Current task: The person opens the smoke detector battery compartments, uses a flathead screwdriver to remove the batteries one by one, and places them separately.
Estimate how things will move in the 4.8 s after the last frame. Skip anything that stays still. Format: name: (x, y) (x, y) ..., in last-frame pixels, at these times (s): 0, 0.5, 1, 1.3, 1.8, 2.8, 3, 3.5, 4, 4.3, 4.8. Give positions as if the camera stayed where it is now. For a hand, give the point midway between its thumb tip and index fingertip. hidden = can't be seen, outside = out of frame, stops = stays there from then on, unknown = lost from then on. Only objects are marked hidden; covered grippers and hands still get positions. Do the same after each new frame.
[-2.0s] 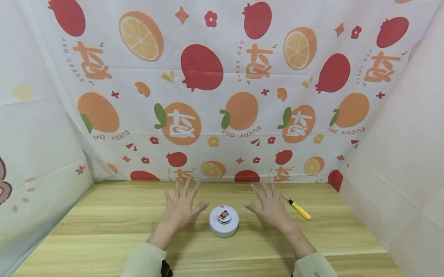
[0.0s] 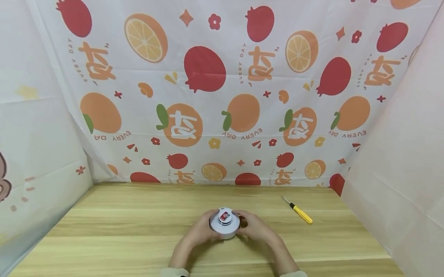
round white smoke detector: (225, 223) (226, 219) (227, 215) (227, 214) (228, 214) (229, 216) (229, 216) (230, 220) stops
left hand: (210, 225) (210, 220) stops
right hand: (222, 223) (224, 218) (225, 214) (226, 213) (226, 212) (227, 212) (227, 212) (228, 215) stops

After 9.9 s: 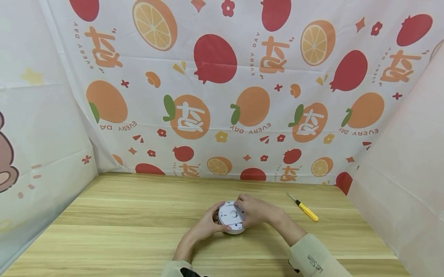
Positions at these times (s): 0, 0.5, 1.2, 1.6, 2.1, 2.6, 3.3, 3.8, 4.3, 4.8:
white battery cover plate: (232, 214) (233, 215) (237, 210) (243, 206) (250, 204) (256, 204) (260, 205) stops
right hand: (226, 218) (226, 217) (230, 213) (236, 209) (244, 209) (249, 209) (254, 209) stops

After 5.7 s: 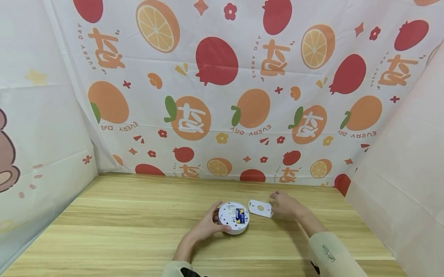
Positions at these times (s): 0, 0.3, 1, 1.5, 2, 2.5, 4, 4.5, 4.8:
yellow-handled flathead screwdriver: hidden hidden (301, 206) (301, 207) (302, 209) (295, 207) (273, 210) (270, 214) (269, 214)
right hand: (261, 204) (275, 201) (293, 208) (295, 214) (295, 213) (287, 210) (266, 213) stops

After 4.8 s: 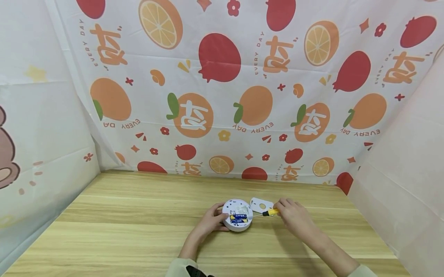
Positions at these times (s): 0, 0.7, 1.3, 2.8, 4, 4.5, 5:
yellow-handled flathead screwdriver: (271, 212) (265, 210) (259, 209) (270, 214) (272, 214) (275, 210) (273, 208)
right hand: (266, 213) (263, 206) (256, 202) (264, 215) (266, 216) (269, 213) (267, 211)

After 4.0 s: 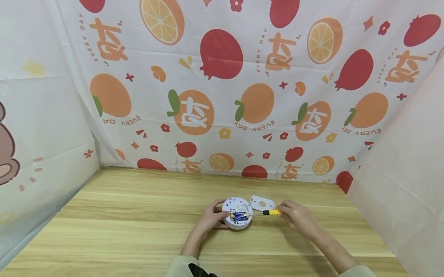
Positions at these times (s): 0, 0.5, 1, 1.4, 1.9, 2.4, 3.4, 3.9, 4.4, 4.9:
yellow-handled flathead screwdriver: (272, 212) (275, 208) (274, 206) (271, 207) (270, 209) (267, 208) (261, 207) (257, 207) (266, 210) (269, 220)
right hand: (267, 214) (269, 211) (268, 209) (265, 210) (265, 210) (264, 208) (248, 203) (253, 204) (264, 212) (264, 223)

